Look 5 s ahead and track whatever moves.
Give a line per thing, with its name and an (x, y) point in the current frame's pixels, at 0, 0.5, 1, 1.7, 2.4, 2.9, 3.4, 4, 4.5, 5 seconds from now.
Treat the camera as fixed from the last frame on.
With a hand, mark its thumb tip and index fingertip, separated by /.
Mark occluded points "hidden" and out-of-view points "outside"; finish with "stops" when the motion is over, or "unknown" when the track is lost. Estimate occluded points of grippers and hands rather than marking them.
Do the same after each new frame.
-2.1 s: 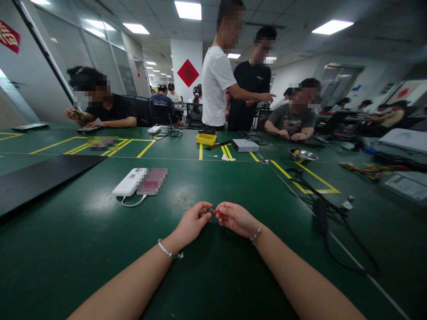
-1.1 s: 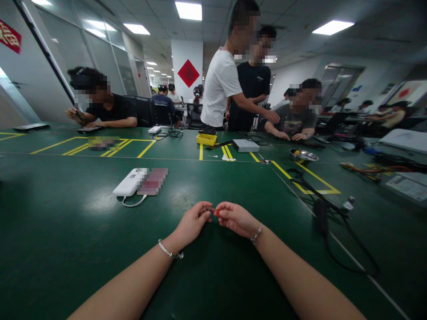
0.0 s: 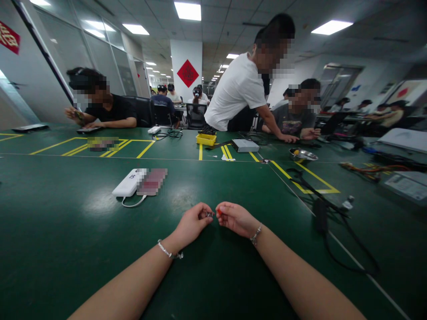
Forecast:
small silver metal connector: (211, 214) (211, 216) (210, 214) (210, 214) (210, 210) (208, 212) (211, 211) (211, 211) (206, 207) (232, 199)
small orange plastic piece: (218, 212) (218, 213) (217, 213) (217, 213) (219, 211) (216, 213) (218, 211) (215, 208) (209, 205) hidden
left hand: (210, 219)/(212, 214) (211, 220)/(212, 215) (211, 219)/(212, 213) (212, 221)/(212, 209) (207, 211)/(211, 202) (209, 219)/(206, 211) (210, 215)/(211, 207) (211, 215)/(214, 209) (206, 211)/(208, 206) (211, 217)/(212, 203)
right hand: (221, 210)/(218, 210) (221, 210)/(219, 210) (221, 212)/(218, 210) (221, 213)/(219, 211) (221, 208)/(217, 210) (220, 216)/(219, 210) (221, 212)/(217, 208) (216, 211)/(216, 208) (213, 208)/(208, 204) (235, 195)/(233, 193)

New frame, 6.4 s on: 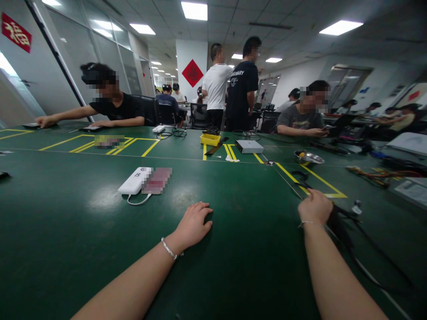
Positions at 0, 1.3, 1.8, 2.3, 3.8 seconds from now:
left hand: (211, 222)/(214, 211) (215, 223)/(216, 209) (213, 223)/(215, 209) (211, 224)/(214, 210) (211, 211)/(212, 206)
right hand: (307, 197)/(304, 190) (305, 207)/(304, 204) unknown

